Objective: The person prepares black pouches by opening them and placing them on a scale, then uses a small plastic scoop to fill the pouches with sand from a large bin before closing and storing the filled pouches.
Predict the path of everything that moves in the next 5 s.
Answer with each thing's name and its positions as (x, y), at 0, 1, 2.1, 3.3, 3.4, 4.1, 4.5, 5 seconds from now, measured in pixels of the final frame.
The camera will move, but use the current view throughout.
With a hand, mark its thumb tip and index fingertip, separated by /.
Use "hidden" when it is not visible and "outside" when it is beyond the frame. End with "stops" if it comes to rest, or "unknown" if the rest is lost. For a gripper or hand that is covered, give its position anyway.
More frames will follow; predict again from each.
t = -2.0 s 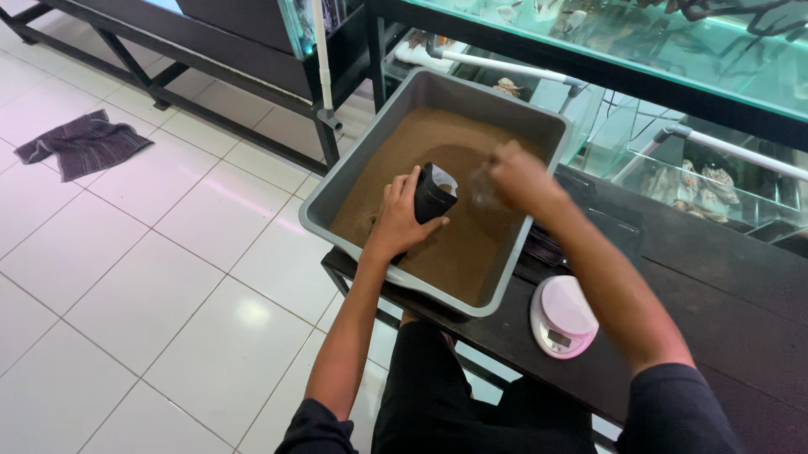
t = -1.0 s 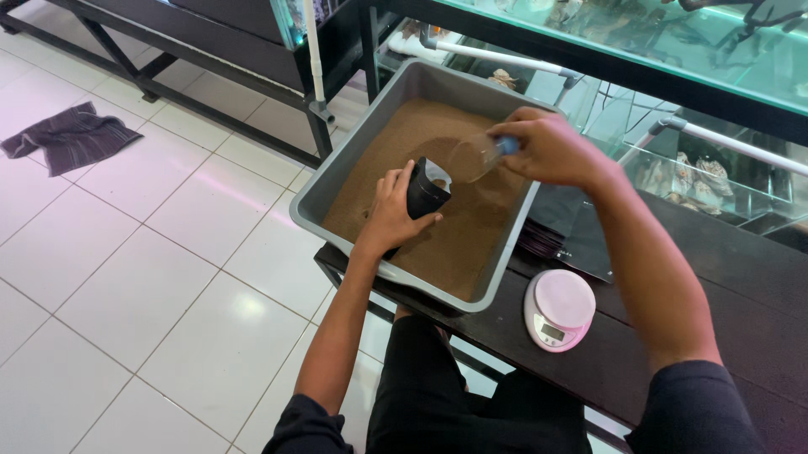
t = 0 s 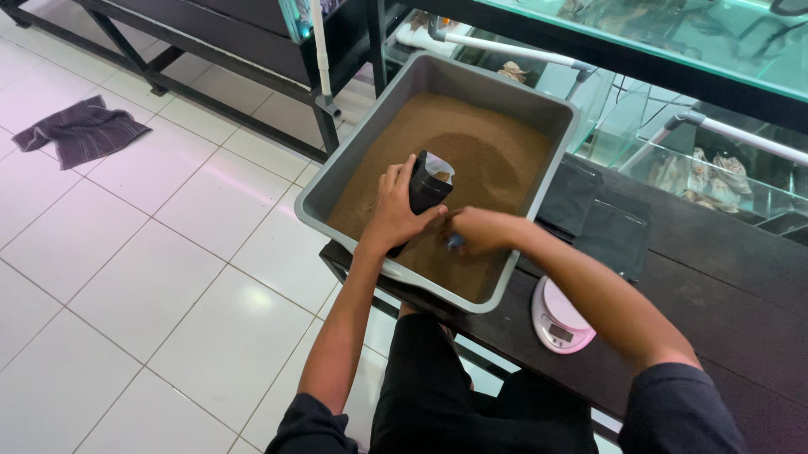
clear plastic scoop with blue cap: (452, 236) (458, 157) (463, 226) (483, 180) (471, 200) (498, 181) (470, 152) (482, 166)
left hand: (456, 216)/(420, 151) (455, 224)/(424, 158) (454, 204)/(417, 137) (435, 215)/(420, 151) (432, 213)/(417, 151) (439, 217)/(414, 145) (445, 223)/(419, 148) (439, 219)/(414, 152)
right hand: (452, 263)/(445, 252) (485, 164)/(471, 153) (472, 246)/(464, 233) (506, 181)/(494, 179) (489, 196)/(479, 193) (520, 196)/(505, 172) (497, 163)/(478, 138) (498, 180)/(492, 162)

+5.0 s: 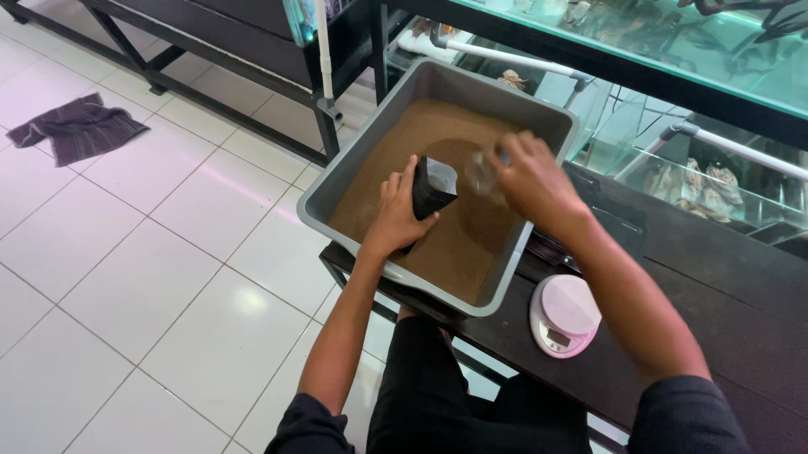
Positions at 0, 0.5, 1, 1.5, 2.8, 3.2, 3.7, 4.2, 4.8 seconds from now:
black stand-up pouch: (431, 195) (428, 197) (435, 193) (561, 208) (688, 374) (689, 373) (685, 369) (682, 367) (609, 290)
clear plastic scoop with blue cap: (484, 172) (459, 230) stops
left hand: (441, 223)/(417, 156) (453, 227)/(414, 152) (422, 181)/(421, 172) (541, 199)/(545, 193) (675, 374)/(684, 368) (667, 370)/(679, 369) (662, 360)/(670, 359) (657, 364)/(667, 360) (578, 295)/(588, 292)
right hand: (499, 185)/(493, 168) (432, 204)/(442, 196) (446, 214)/(456, 193) (577, 222)/(584, 215) (674, 393)/(691, 384) (676, 393)/(683, 390) (681, 388)/(693, 382) (674, 388)/(681, 382) (613, 317)/(620, 316)

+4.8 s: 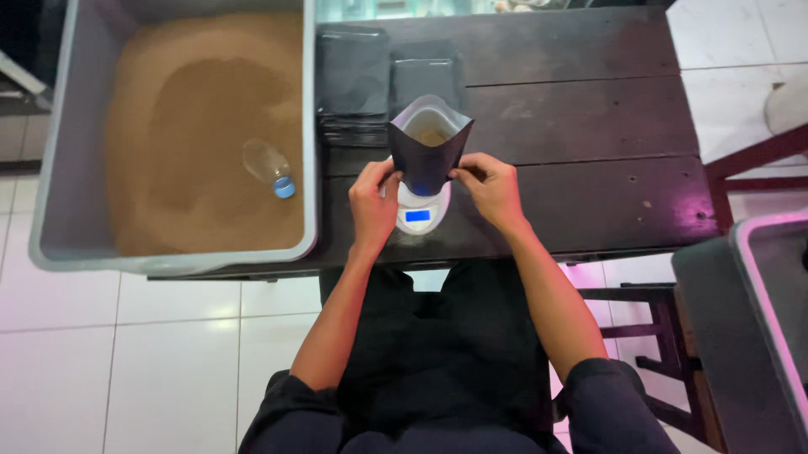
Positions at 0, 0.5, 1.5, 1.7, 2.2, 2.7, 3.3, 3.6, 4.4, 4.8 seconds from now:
black stand-up pouch: (428, 151) (423, 158) (422, 159) (422, 159) (399, 149) (340, 129) (312, 126) (324, 123) (390, 143) (410, 155)
left hand: (402, 174)/(406, 166) (397, 180)/(398, 168) (361, 177)/(362, 166) (379, 181)/(375, 165) (365, 159)/(372, 157) (348, 161)/(332, 144) (346, 156)/(334, 145) (348, 158)/(337, 144) (363, 158)/(363, 135) (374, 176)/(366, 140)
right hand: (448, 174)/(452, 169) (439, 179)/(443, 172) (474, 167)/(467, 162) (457, 171)/(456, 159) (425, 185)/(433, 169) (381, 176)/(391, 121) (365, 159)/(348, 99) (372, 159)/(364, 100) (414, 162)/(415, 157) (443, 161)/(439, 144)

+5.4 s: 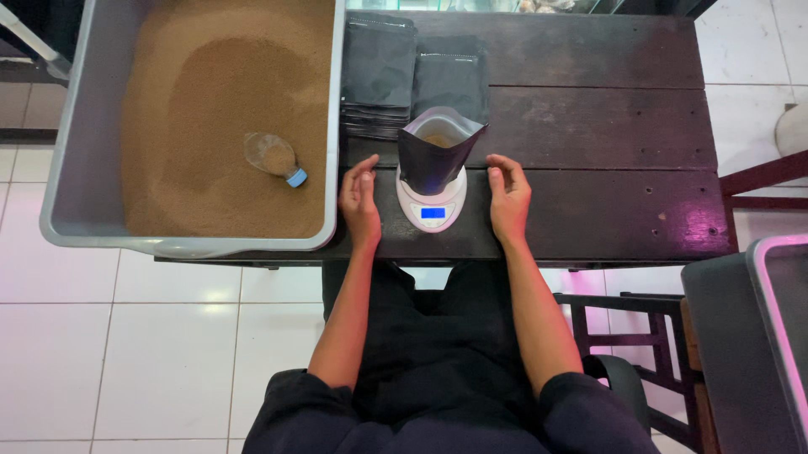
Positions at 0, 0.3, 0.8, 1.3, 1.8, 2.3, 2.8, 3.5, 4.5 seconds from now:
black stand-up pouch: (436, 155) (436, 155) (387, 125) (340, 119) (337, 114) (362, 122) (439, 143) (438, 152) (438, 137)
left hand: (368, 168)/(373, 151) (409, 168)/(408, 153) (375, 152)/(381, 153) (363, 149)/(357, 134) (365, 149)/(365, 140) (364, 156)/(356, 137) (406, 152)/(416, 138) (368, 163)/(377, 152) (408, 140)/(410, 133)
right hand: (494, 163)/(492, 149) (454, 172)/(461, 162) (415, 201)/(446, 147) (396, 162)/(393, 99) (393, 149)/(385, 84) (427, 142)/(420, 128) (453, 162)/(459, 159) (482, 168)/(474, 156) (459, 158)/(460, 154)

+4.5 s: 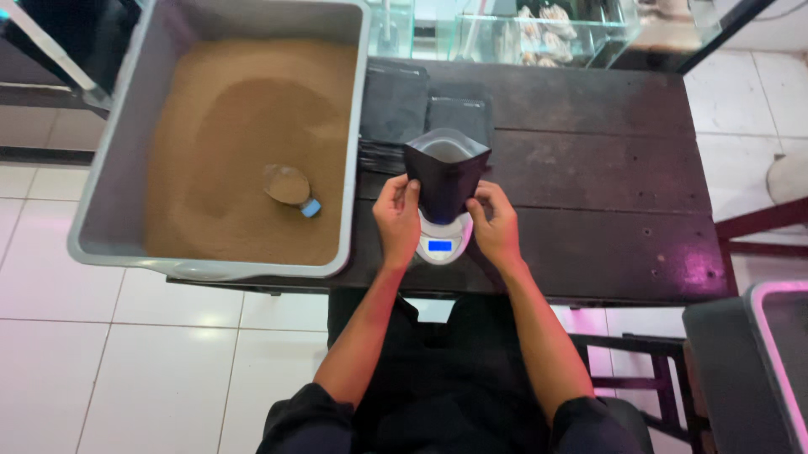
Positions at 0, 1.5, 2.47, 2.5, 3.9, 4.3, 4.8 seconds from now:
black stand-up pouch: (446, 178) (357, 155) (451, 189) (450, 190) (447, 189) (426, 160) (364, 147)
left hand: (418, 179)/(420, 174) (376, 180)/(373, 169) (425, 192)/(429, 173) (426, 193)/(429, 173) (417, 196)/(417, 177) (399, 173)/(407, 167) (368, 176)/(364, 160)
right hand: (466, 198)/(466, 194) (407, 185)/(397, 135) (464, 203)/(465, 198) (464, 204)/(465, 198) (471, 204)/(470, 197) (450, 209)/(466, 181) (405, 192)/(407, 138)

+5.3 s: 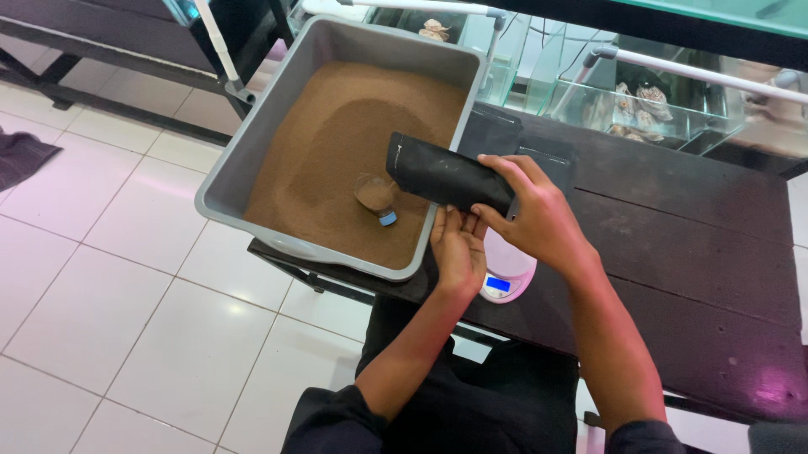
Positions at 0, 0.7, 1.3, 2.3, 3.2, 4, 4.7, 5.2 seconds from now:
black stand-up pouch: (451, 178) (467, 186) (528, 232) (525, 230) (592, 264) (600, 299) (608, 297) (612, 301)
left hand: (455, 206)/(456, 194) (454, 212)/(455, 195) (505, 225)/(506, 205) (465, 224)/(472, 215) (577, 259)/(577, 252) (587, 278)/(593, 273) (627, 294)/(634, 287) (637, 300)/(639, 292)
right hand: (481, 216)/(483, 165) (511, 215)/(516, 192) (540, 248)/(541, 240) (564, 261)/(557, 254) (612, 280)/(612, 277) (638, 312)/(635, 303) (616, 295)/(626, 293) (620, 295)/(629, 293)

